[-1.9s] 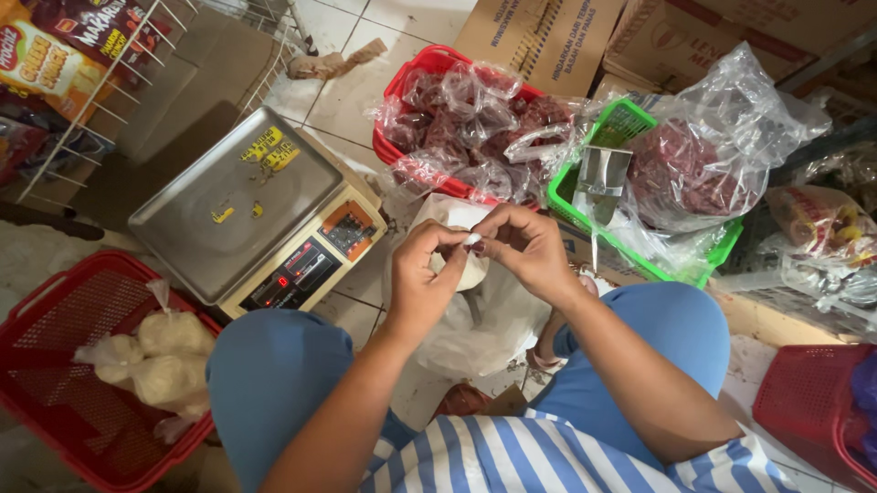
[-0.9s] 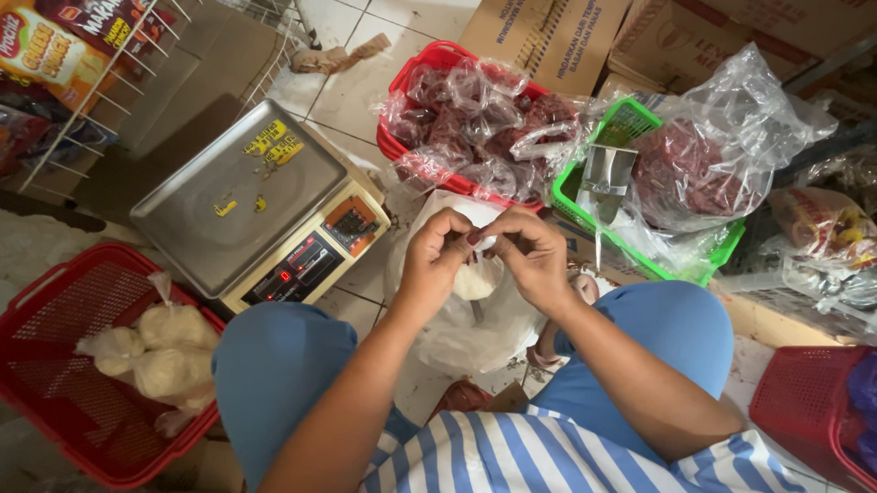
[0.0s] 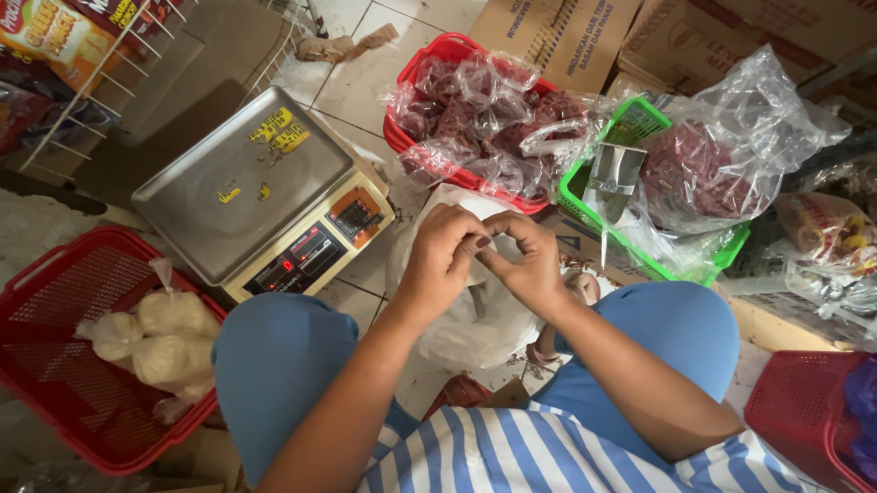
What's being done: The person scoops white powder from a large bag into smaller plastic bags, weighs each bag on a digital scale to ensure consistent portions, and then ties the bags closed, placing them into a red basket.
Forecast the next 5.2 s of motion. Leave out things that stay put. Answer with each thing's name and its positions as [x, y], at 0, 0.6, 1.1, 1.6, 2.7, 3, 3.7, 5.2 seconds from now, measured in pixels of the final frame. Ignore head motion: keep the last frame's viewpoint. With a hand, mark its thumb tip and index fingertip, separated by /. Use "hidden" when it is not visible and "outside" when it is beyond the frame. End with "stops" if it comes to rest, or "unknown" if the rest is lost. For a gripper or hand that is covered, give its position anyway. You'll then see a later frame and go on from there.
small filled bag of white powder: [476, 268] [480, 292] [479, 290] [385, 270] [190, 351] [181, 344] [216, 362] [216, 362]
left hand: [482, 238]/[477, 237] [513, 260]/[505, 242] [494, 255]/[494, 257] [373, 243]/[383, 242] [173, 324]/[174, 324] [162, 324]/[147, 307] [433, 295]/[429, 277] [551, 284]/[541, 241]
right hand: [480, 249]/[485, 236] [505, 246]/[501, 245] [539, 213]/[533, 212] [465, 244]/[452, 218] [408, 266]/[394, 250] [415, 272]/[401, 256] [539, 262]/[537, 245] [583, 271]/[573, 261]

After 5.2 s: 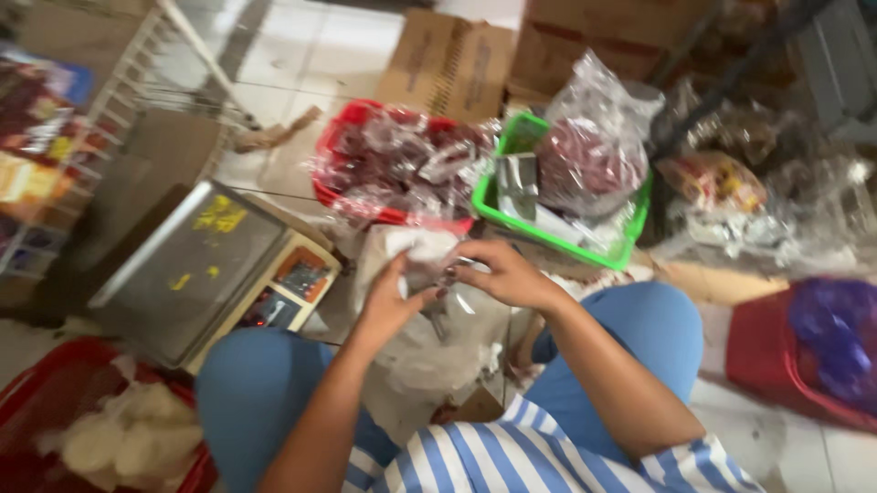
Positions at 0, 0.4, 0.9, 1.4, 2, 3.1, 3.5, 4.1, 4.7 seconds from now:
small clear plastic bag: [430, 278] [438, 271] [434, 250] [410, 230] [411, 248] [403, 240] [396, 238] [397, 242] [402, 252]
left hand: [440, 292]/[425, 256] [402, 288]/[402, 292] [366, 282]/[356, 281] [311, 263]/[313, 264] [297, 269]/[295, 261] [282, 263]/[283, 268] [277, 264]/[281, 267] [288, 263]/[291, 273] [296, 265]/[300, 269]
right hand: [455, 273]/[447, 266] [481, 251]/[477, 248] [527, 208]/[522, 204] [520, 207]/[519, 209] [515, 208]/[511, 201] [503, 210]/[501, 210] [501, 208]/[506, 219] [501, 209]/[507, 219] [497, 216]/[497, 222]

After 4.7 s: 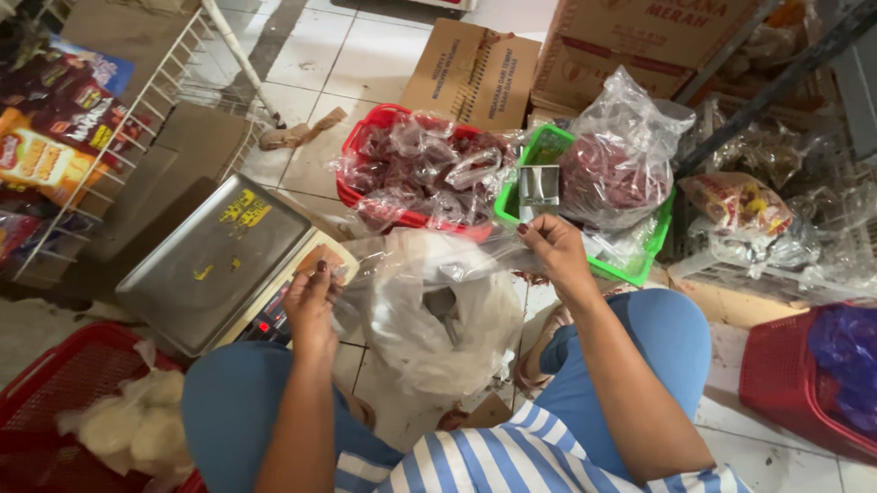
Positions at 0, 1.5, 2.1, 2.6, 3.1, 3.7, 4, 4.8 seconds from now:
small clear plastic bag: [428, 260] [423, 264] [416, 293] [418, 290] [422, 294] [422, 295] [421, 294] [422, 287]
left hand: [321, 267]/[325, 271] [313, 265]/[318, 274] [393, 271]/[388, 274] [408, 272]/[404, 278] [412, 274]/[408, 279] [411, 275]/[408, 278] [412, 273]/[408, 279] [413, 274]/[413, 274]
right hand: [524, 230]/[524, 235] [525, 230]/[523, 226] [441, 276]/[437, 261] [423, 277]/[423, 275] [425, 276]/[424, 274] [425, 276]/[426, 275] [425, 276]/[425, 275] [422, 281]/[419, 272]

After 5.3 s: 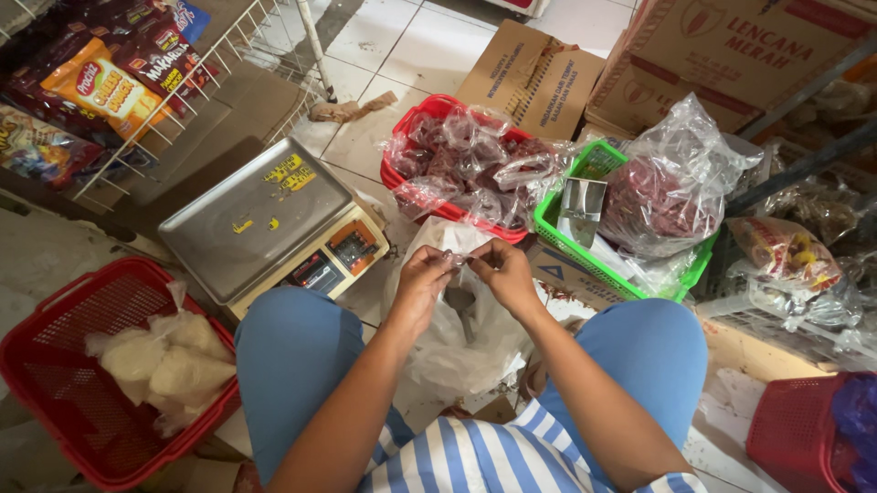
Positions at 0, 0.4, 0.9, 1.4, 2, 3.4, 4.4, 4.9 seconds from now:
left hand: [446, 259]/[443, 260] [444, 262]/[445, 265] [450, 279]/[450, 279] [439, 268]/[442, 266] [444, 280]/[440, 268] [463, 281]/[454, 272] [439, 273]/[438, 254] [446, 275]/[442, 261]
right hand: [473, 263]/[473, 260] [481, 262]/[477, 253] [479, 262]/[472, 255] [466, 280]/[469, 272] [475, 279]/[468, 273] [466, 287]/[471, 273] [463, 276]/[458, 267] [462, 278]/[461, 266]

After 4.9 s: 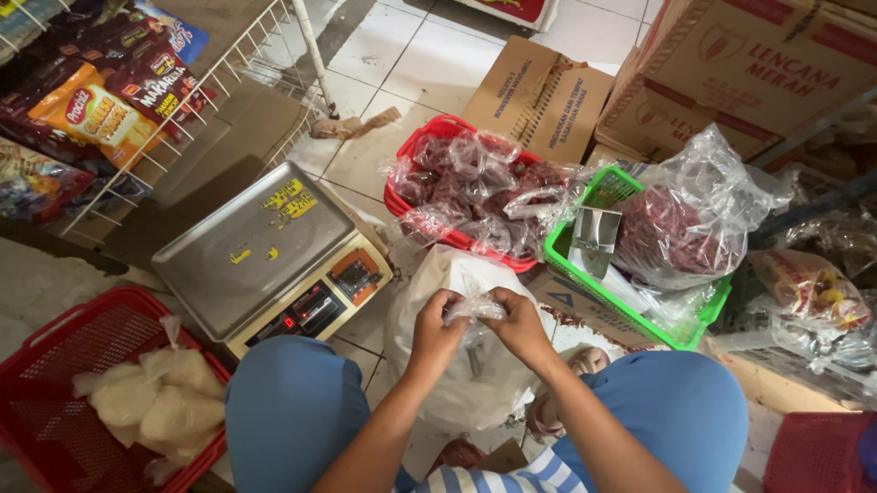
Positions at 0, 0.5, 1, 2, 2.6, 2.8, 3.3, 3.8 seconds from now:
right hand: [481, 318]/[480, 305] [481, 318]/[479, 303] [483, 317]/[481, 298] [474, 314]/[479, 298] [478, 304]/[483, 295] [477, 303]/[482, 295] [479, 304]/[485, 295] [495, 295]/[506, 290]

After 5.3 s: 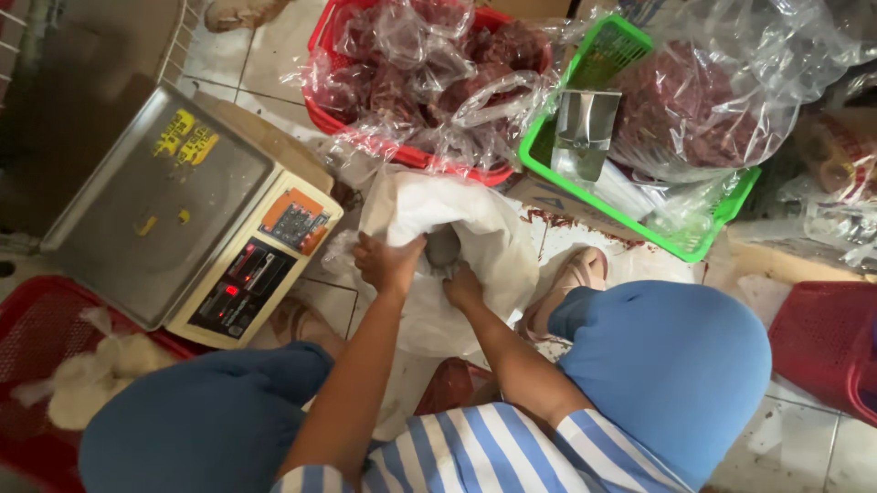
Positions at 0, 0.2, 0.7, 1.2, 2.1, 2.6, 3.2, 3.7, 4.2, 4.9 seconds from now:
small clear plastic bag: [345, 255] [346, 249] [352, 236] hidden hidden [367, 285] [381, 259] [401, 281] [443, 285] [465, 310]
large white sack: [447, 257] [446, 258] [445, 262] [425, 269] [455, 290] [463, 287] [473, 295] stops
rounded metal scoop: [443, 249] [443, 250] [457, 261] [458, 258] [461, 252] [467, 269] [500, 263] [494, 279] [485, 307] [490, 321]
left hand: [424, 239]/[361, 231] [412, 235]/[379, 221] [390, 238]/[376, 223] [458, 322]/[452, 291] [411, 269]/[387, 249] [392, 261]/[386, 246] [402, 274]/[375, 260] [392, 263]/[393, 259] [441, 274]/[443, 258] [459, 289]/[463, 271]
right hand: [445, 278]/[457, 261] [445, 280]/[451, 269] [472, 280]/[472, 278] [456, 268]/[452, 264] [488, 260]/[491, 260] [517, 266]/[511, 275] [553, 249]/[557, 268] [558, 264]/[552, 272] [534, 291]/[536, 285] [530, 317]/[536, 317]

